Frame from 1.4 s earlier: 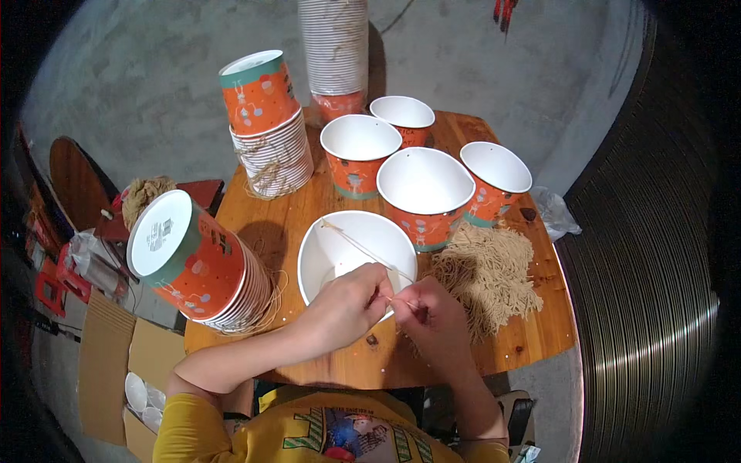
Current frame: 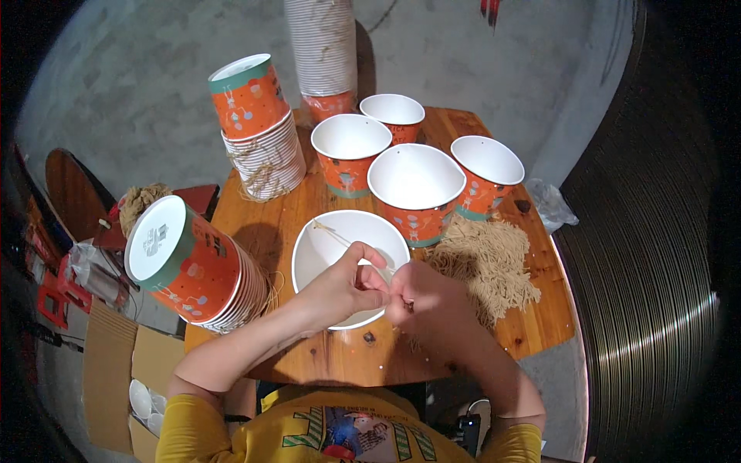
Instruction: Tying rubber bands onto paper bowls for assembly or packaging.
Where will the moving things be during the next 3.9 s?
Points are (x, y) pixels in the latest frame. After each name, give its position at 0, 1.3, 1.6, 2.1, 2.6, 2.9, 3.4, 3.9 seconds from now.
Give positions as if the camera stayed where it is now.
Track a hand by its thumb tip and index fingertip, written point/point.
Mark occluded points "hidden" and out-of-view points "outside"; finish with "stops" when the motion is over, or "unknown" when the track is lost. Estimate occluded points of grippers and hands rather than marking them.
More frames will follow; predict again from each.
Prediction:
orange paper bowl: (345, 257) (346, 255) (347, 255) (347, 254) (346, 252) (344, 250) (335, 296) (215, 92)
tan string: (347, 243) (357, 250) (358, 250) (358, 249) (360, 250) (364, 245) (367, 235) hidden
left hand: (386, 297)/(382, 269) (382, 297)/(376, 294) (383, 299)/(378, 296) (381, 294)/(376, 287) (376, 297)/(373, 290) (371, 296)/(364, 286) (304, 297)/(300, 281) (151, 36)/(203, 49)
right hand: (401, 293)/(400, 286) (402, 301)/(404, 299) (404, 299)/(404, 295) (393, 308)/(400, 300) (391, 314)/(398, 302) (394, 316)/(398, 306) (410, 292)/(411, 276) (315, 83)/(310, 95)

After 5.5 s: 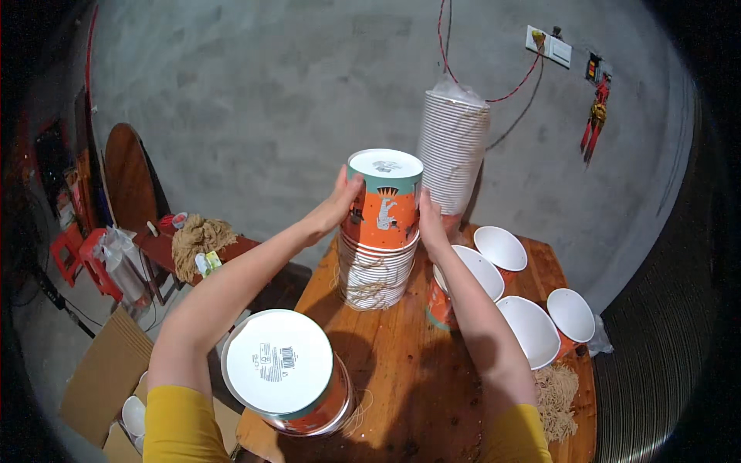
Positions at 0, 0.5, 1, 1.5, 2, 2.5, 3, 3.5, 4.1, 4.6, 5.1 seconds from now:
orange paper bowl: (528, 331) (528, 331) (528, 331) (515, 340) (449, 378) (442, 381) stops
tan string: hidden hidden hidden hidden hidden (496, 445) (462, 447) (460, 452) (456, 459) (458, 424) (454, 419)
left hand: (364, 175)/(351, 166) (273, 166)/(294, 172) outside (520, 369)/(523, 358) (443, 425)/(461, 411) (491, 458)/(509, 431) (438, 457)/(432, 452) outside outside/(445, 462) (444, 428)/(452, 416) (442, 425)/(460, 409)
right hand: (421, 188)/(411, 199) (445, 218)/(447, 212) (508, 421)/(508, 413) (521, 431)/(522, 425) (523, 403)/(527, 392) (495, 448)/(500, 445) (506, 443)/(508, 441) (463, 459)/(461, 453) (457, 457)/(451, 457) (461, 431)/(464, 430) (453, 425)/(460, 423)

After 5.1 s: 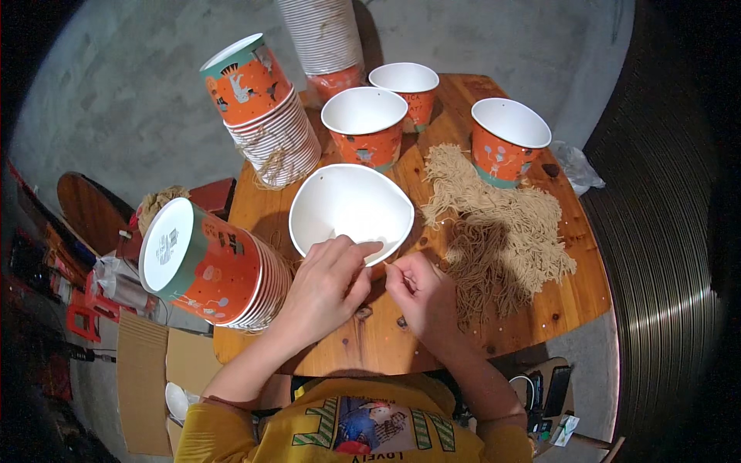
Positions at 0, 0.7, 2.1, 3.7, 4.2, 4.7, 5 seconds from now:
tan string: (388, 265) (386, 261) (401, 250) (397, 245) (397, 246) (400, 252) (400, 252)
left hand: (365, 273)/(377, 247) (373, 252)/(368, 255) (394, 250)/(394, 253) (391, 256)/(390, 237) (385, 254)/(386, 239) (383, 250)/(379, 241) (381, 247)/(377, 241)
right hand: (390, 273)/(398, 270) (392, 266)/(398, 265) (394, 260)/(406, 258) (398, 248)/(404, 247) stops

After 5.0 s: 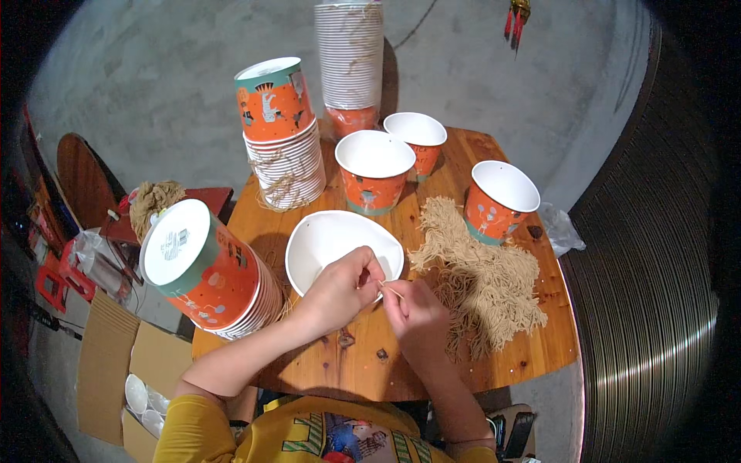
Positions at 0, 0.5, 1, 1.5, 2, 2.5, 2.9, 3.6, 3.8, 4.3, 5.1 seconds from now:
orange paper bowl: (345, 255) (341, 255) (344, 254) (343, 255) (343, 255) (346, 253) (363, 265) (366, 264) (363, 266) (362, 253) (362, 242)
tan string: (391, 289) (393, 281) (388, 281) (393, 289) (400, 298) (403, 307) (383, 300) (354, 290) (362, 280) (382, 255) (390, 235)
left hand: (375, 283)/(372, 277) (381, 289)/(380, 262) (383, 286)/(380, 265) (381, 283)/(378, 278) (382, 285)/(378, 278) (378, 295)/(368, 283) (361, 329)/(352, 316) (351, 317)/(340, 308) (345, 328)/(346, 316) (311, 265)/(315, 253) (358, 296)/(366, 275)
right hand: (389, 291)/(392, 289) (393, 285)/(393, 286) (399, 290)/(397, 284) (397, 292)/(405, 287) (390, 294)/(400, 285) (418, 312)/(423, 306) (385, 280)/(385, 273) (365, 273)/(373, 273) (378, 264)/(378, 261) (516, 283)/(512, 277) (422, 291)/(414, 289)

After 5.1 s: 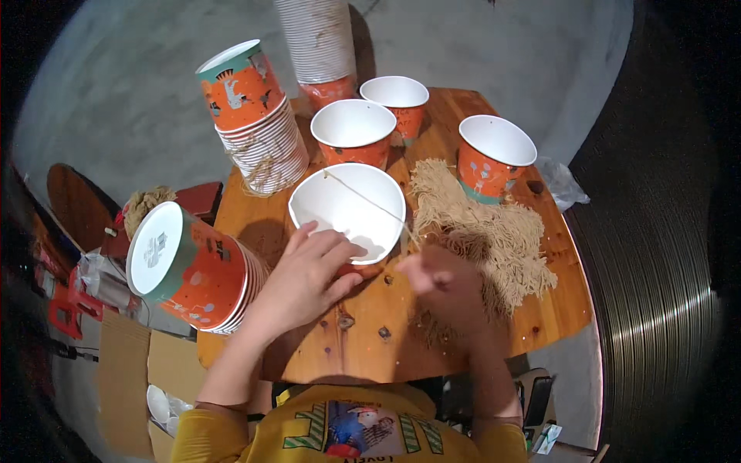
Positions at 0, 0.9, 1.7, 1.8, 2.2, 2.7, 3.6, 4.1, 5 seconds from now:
tan string: (376, 206) (385, 217) (377, 205) (367, 204) (362, 199) (349, 199) (364, 205) (352, 204) (351, 205)
left hand: (349, 276)/(356, 252) (365, 269)/(374, 250) (378, 251)/(385, 246) (374, 258)/(376, 256) (372, 235)/(366, 231) (383, 236)/(381, 235) (392, 250)/(388, 251) (387, 258)/(399, 251) (390, 254)/(395, 244)
right hand: (417, 264)/(409, 262) (391, 281)/(395, 274) (401, 261)/(405, 266) (392, 267)/(396, 272) (387, 272)/(390, 270) (389, 256)/(393, 248) (396, 258)/(408, 260) (395, 260)/(398, 262) (393, 262)/(398, 266)

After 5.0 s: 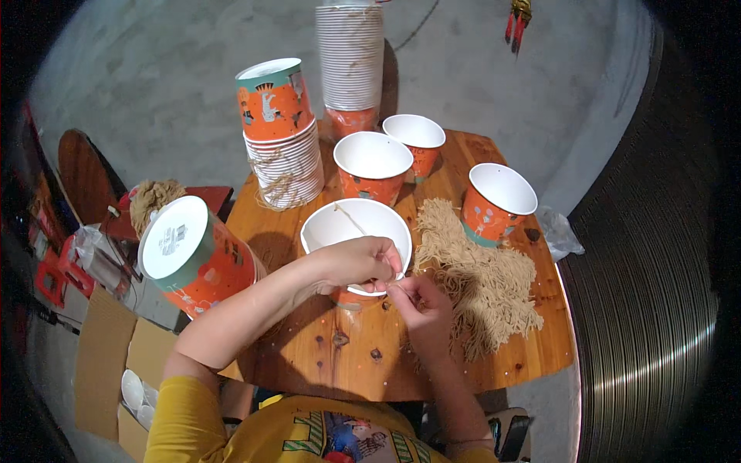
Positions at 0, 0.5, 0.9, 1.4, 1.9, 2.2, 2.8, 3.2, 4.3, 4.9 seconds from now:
left hand: (392, 280)/(396, 272) (389, 285)/(397, 272) (385, 285)/(398, 272) (384, 281)/(395, 264) (388, 283)/(381, 274) (393, 276)/(394, 260) (378, 277)/(387, 266) (385, 276)/(382, 272) (385, 271)/(388, 248) (388, 271)/(388, 249)
right hand: (393, 288)/(397, 293) (399, 287)/(401, 282) (407, 281)/(410, 276) (396, 282)/(400, 282) (398, 283)/(405, 281) (402, 280)/(404, 279) (397, 279)/(402, 277) (395, 279)/(401, 276) (397, 276)/(401, 272) (401, 279)/(407, 269)

